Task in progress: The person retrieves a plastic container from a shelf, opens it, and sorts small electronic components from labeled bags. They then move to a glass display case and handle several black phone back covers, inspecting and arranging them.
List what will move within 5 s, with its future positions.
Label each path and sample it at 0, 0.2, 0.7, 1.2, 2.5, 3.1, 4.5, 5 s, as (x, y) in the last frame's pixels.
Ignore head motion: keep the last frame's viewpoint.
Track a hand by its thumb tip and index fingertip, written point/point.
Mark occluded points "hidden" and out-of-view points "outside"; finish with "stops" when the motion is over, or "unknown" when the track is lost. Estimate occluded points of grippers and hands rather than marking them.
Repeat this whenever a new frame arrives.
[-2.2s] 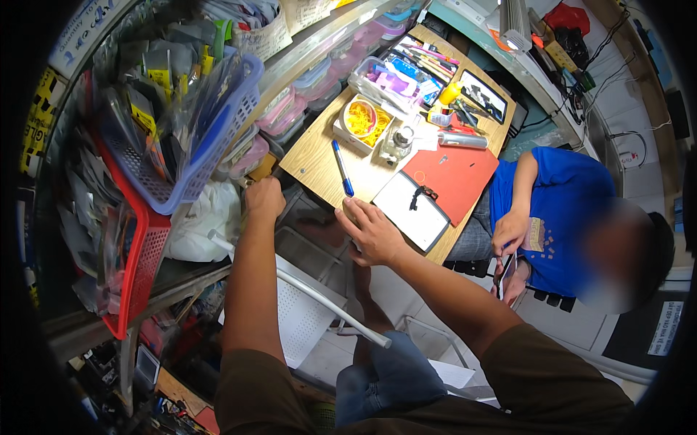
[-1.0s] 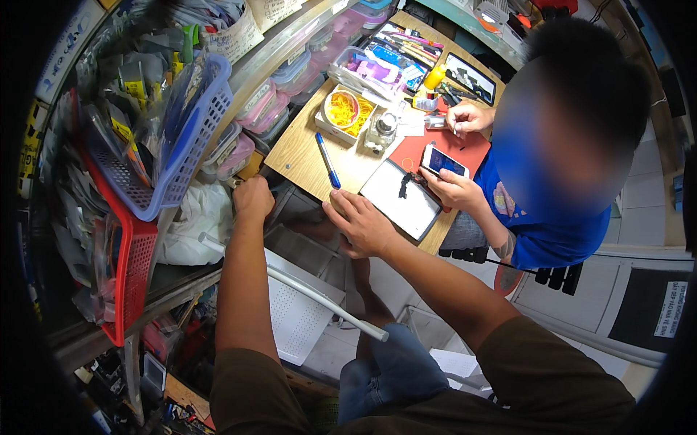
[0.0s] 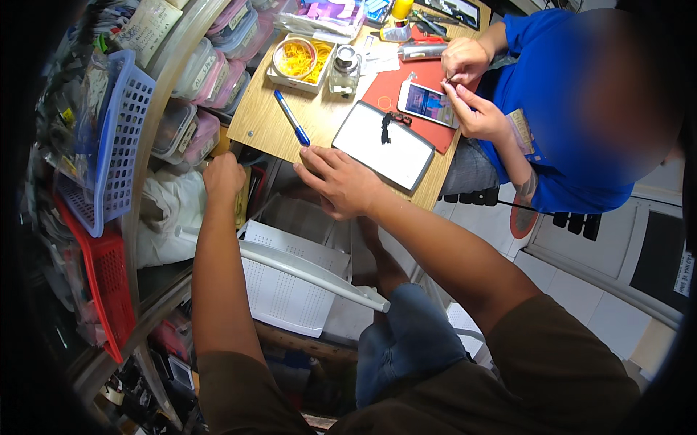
left hand: (237, 165)/(229, 167) (237, 168)/(230, 168) (250, 184)/(226, 158) (261, 176)/(237, 151) (231, 159)/(226, 159) (273, 86)/(263, 94) (263, 37)/(267, 35) (256, 29)/(264, 34)
right hand: (327, 202)/(300, 166) (327, 201)/(299, 165) (336, 195)/(304, 161) (341, 193)/(309, 158) (340, 217)/(309, 176) (342, 225)/(310, 189) (326, 238)/(300, 208) (321, 235)/(295, 202)

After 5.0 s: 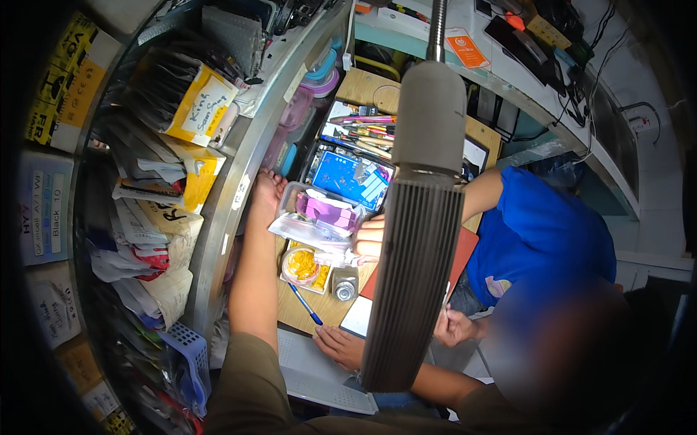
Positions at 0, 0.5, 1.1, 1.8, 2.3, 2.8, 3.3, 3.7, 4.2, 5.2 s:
left hand: (260, 163)/(269, 169) (264, 162)/(267, 167) (268, 169)/(278, 175) (255, 364)/(240, 349) (256, 354)/(254, 350) (261, 371)/(258, 359) (266, 374)/(260, 359) (267, 379)/(260, 361) (270, 379)/(263, 361) (277, 381)/(273, 364)
right hand: (335, 357)/(314, 338) (338, 356)/(315, 337) (341, 356)/(319, 334) (338, 350)/(316, 331) (335, 343)/(316, 327) (337, 337)/(318, 327) (339, 334)/(320, 326) (342, 336)/(321, 328) (344, 336)/(322, 327) (348, 334)/(324, 325)

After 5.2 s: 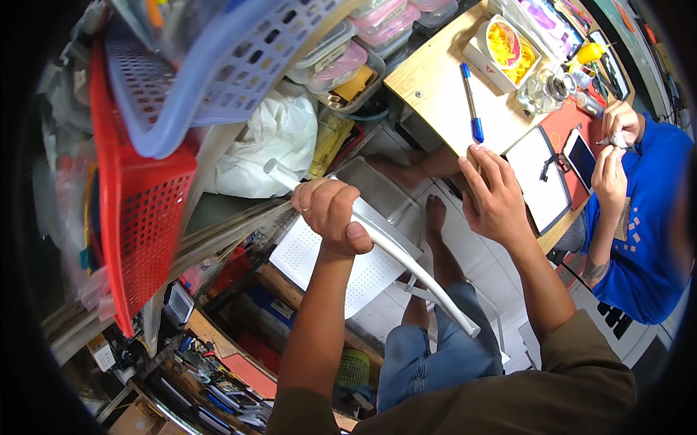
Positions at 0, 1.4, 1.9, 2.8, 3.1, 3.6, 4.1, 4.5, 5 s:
left hand: (361, 221)/(357, 193) (335, 234)/(320, 206) (338, 238)/(320, 215) (340, 234)/(325, 214) (343, 231)/(329, 211) (348, 229)/(336, 210) (349, 223)/(337, 207) (355, 217)/(340, 202) (349, 214)/(337, 203)
right hand: (474, 194)/(464, 158) (376, 41)/(386, 28) (377, 15)/outside (424, 0)/(413, 16) (419, 3)/(414, 18) (421, 1)/(429, 21) outside/(453, 12) outside/(458, 17) outside/(491, 26)

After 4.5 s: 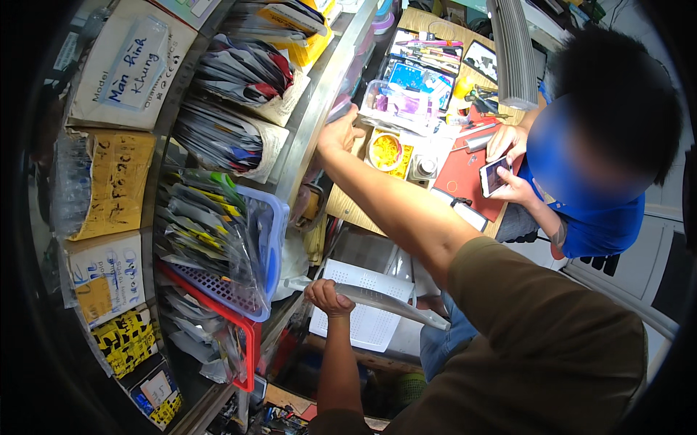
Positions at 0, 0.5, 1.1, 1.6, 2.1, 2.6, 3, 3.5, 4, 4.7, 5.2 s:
clear plastic container: (340, 112) (344, 123) (348, 126) (333, 274) (365, 376) (349, 399) outside outside outside (172, 389) (179, 404)
pink translucent container lid: (338, 109) (342, 118) (348, 121) (333, 272) (365, 375) (347, 401) outside outside outside (166, 390) (174, 404)
left hand: (342, 291)/(333, 284) (340, 290)/(331, 285) (337, 286)/(330, 282) (314, 276)/(306, 265) (356, 382)/(338, 373) (360, 404)/(337, 398) outside outside/(384, 434) (429, 426)/(427, 419) (405, 405)/(403, 402) (444, 380)/(444, 377)
right hand: (329, 114)/(357, 112) (320, 144)/(375, 125) (326, 149)/(374, 117) (351, 221)/(360, 188) (332, 117)/(349, 115) (339, 116)/(341, 110) (400, 360)/(386, 357) (375, 434)/(356, 417) (286, 421)/(286, 414) (189, 379)/(185, 369) (323, 382)/(325, 376)

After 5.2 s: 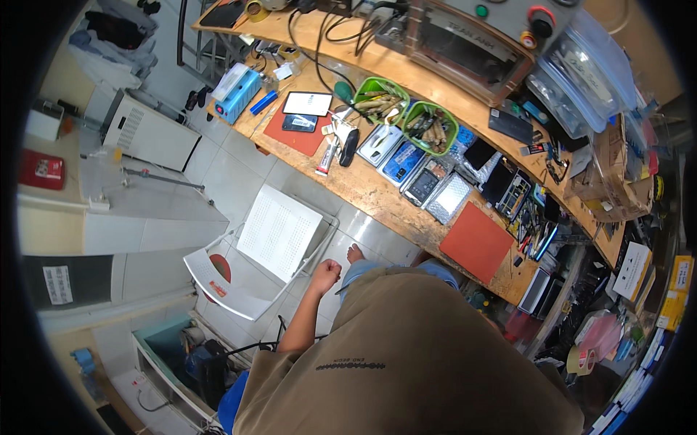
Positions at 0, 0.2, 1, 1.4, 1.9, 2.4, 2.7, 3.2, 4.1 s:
left hand: (340, 267)/(341, 269) (340, 278)/(341, 278) (378, 265)/(375, 265) (376, 289)/(372, 285) (394, 328)/(395, 327) (404, 302)/(402, 303) (421, 297)/(421, 299) (412, 284)/(410, 282) (467, 349)/(475, 348)
right hand: (458, 325)/(455, 322) (457, 327)/(457, 324) (464, 350)/(464, 347) (456, 313)/(454, 306) (434, 327)/(429, 326) (425, 309)/(427, 309) (431, 295)/(432, 297) (424, 266)/(425, 266) (431, 279)/(432, 277)

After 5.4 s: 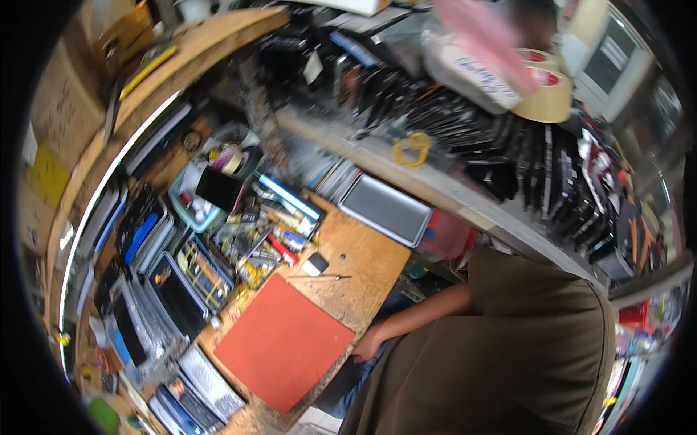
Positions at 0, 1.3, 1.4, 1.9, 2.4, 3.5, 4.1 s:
clear plastic container: (474, 63) (391, 159) (386, 166) (279, 345) (282, 350) (307, 354) (302, 355)
pink translucent container lid: (485, 38) (410, 120) (404, 126) (279, 343) (282, 349) (262, 348) (262, 266)

